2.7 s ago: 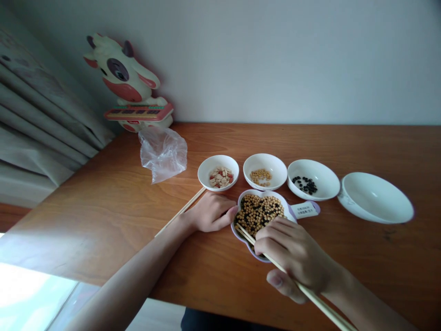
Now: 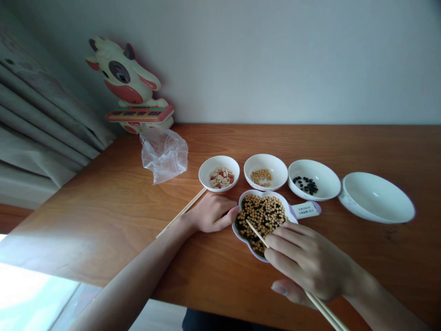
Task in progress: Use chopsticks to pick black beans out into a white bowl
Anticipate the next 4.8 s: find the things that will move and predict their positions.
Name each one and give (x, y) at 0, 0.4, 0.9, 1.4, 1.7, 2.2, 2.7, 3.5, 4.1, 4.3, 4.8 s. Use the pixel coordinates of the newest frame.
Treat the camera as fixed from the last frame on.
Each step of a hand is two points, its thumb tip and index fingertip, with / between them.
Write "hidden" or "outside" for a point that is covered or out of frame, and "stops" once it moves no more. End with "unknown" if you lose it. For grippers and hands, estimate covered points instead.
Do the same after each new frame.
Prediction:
pair of wooden chopsticks: (300, 283) (301, 284) (315, 279) (333, 268) (333, 250) (326, 245) (407, 218) (329, 259) (318, 250) (318, 248) (329, 248)
right hand: (271, 284)/(269, 262) (276, 297)/(269, 264) (296, 279)/(274, 257) (301, 251)/(279, 248) (310, 226)/(283, 242) (296, 219)/(279, 240) (396, 203)/(328, 206) (291, 232)/(277, 246) (285, 223)/(273, 237) (285, 220)/(272, 236) (297, 221)/(278, 237)

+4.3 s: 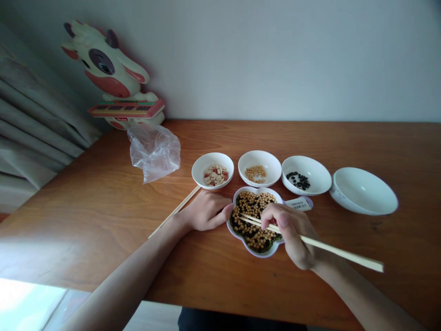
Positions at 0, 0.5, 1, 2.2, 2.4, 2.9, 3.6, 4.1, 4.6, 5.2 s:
pair of wooden chopsticks: (310, 242) (320, 241) (311, 240) (312, 235) (316, 237) (312, 241) (359, 230) (368, 241) (314, 245) (360, 245)
right hand: (278, 216)/(266, 232) (290, 217)/(272, 233) (280, 216)/(267, 232) (278, 209)/(268, 230) (283, 211)/(270, 232) (279, 215)/(268, 233) (357, 203)/(307, 216) (340, 207)/(304, 221) (280, 217)/(271, 234) (333, 212)/(296, 225)

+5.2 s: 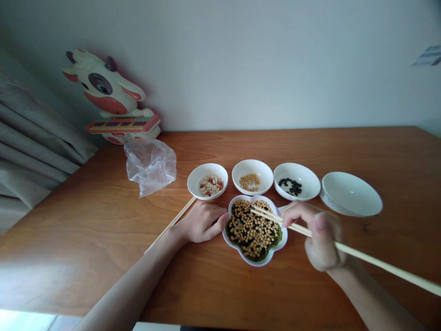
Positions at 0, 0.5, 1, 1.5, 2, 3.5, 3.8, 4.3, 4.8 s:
pair of wooden chopsticks: (343, 247) (348, 231) (316, 242) (320, 242) (313, 246) (323, 238) (371, 216) (319, 245) (316, 256)
right hand: (317, 218)/(287, 232) (343, 205)/(305, 225) (290, 222)/(278, 244) (295, 222)/(280, 245) (284, 224)/(273, 245) (296, 213)/(281, 239) (366, 185)/(322, 197) (295, 227)/(279, 251) (285, 241)/(275, 257)

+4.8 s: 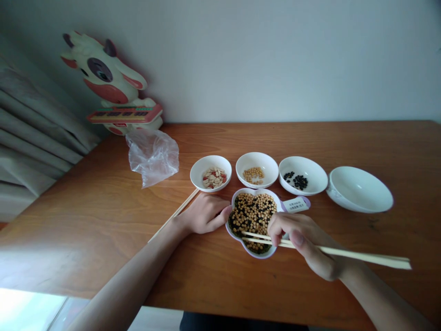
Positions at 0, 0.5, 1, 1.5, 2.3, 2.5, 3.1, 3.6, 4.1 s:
pair of wooden chopsticks: (324, 250) (318, 249) (316, 250) (317, 244) (317, 242) (314, 239) (316, 242) (325, 252) (321, 268)
right hand: (292, 234)/(279, 249) (290, 233)/(275, 248) (290, 234)/(272, 248) (293, 224)/(274, 244) (293, 221)/(276, 240) (292, 217)/(274, 239) (290, 219)/(273, 239) (291, 230)/(278, 245) (281, 250)/(273, 252)

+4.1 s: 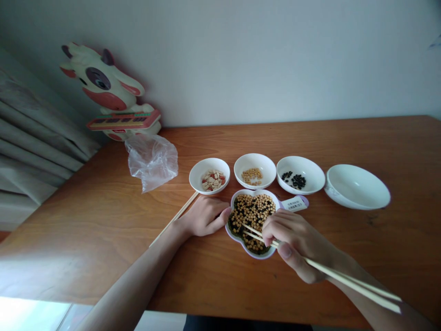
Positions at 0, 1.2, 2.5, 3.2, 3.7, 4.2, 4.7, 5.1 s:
pair of wooden chopsticks: (318, 267) (313, 242) (315, 240) (373, 214) (314, 246) (311, 244) (311, 237) (312, 239)
right hand: (279, 250)/(272, 252) (284, 219)/(274, 241) (287, 216)/(272, 238) (384, 186)/(325, 199) (285, 226)/(272, 235) (283, 223)/(272, 235) (290, 216)/(273, 230) (289, 217)/(273, 231)

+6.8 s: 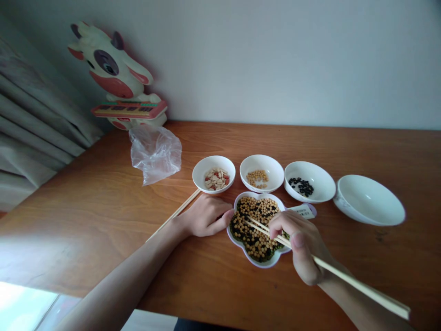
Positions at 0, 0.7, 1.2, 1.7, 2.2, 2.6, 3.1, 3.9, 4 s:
pair of wooden chopsticks: (322, 264) (320, 264) (325, 261) (329, 254) (321, 256) (346, 252) (376, 242) (328, 254) (326, 253)
right hand: (294, 237)/(277, 244) (287, 231)/(274, 244) (296, 230)/(276, 244) (305, 224)/(278, 240) (295, 225)/(273, 240) (337, 223)/(294, 236) (384, 218)/(333, 208) (298, 222)/(284, 230) (297, 221)/(282, 230)

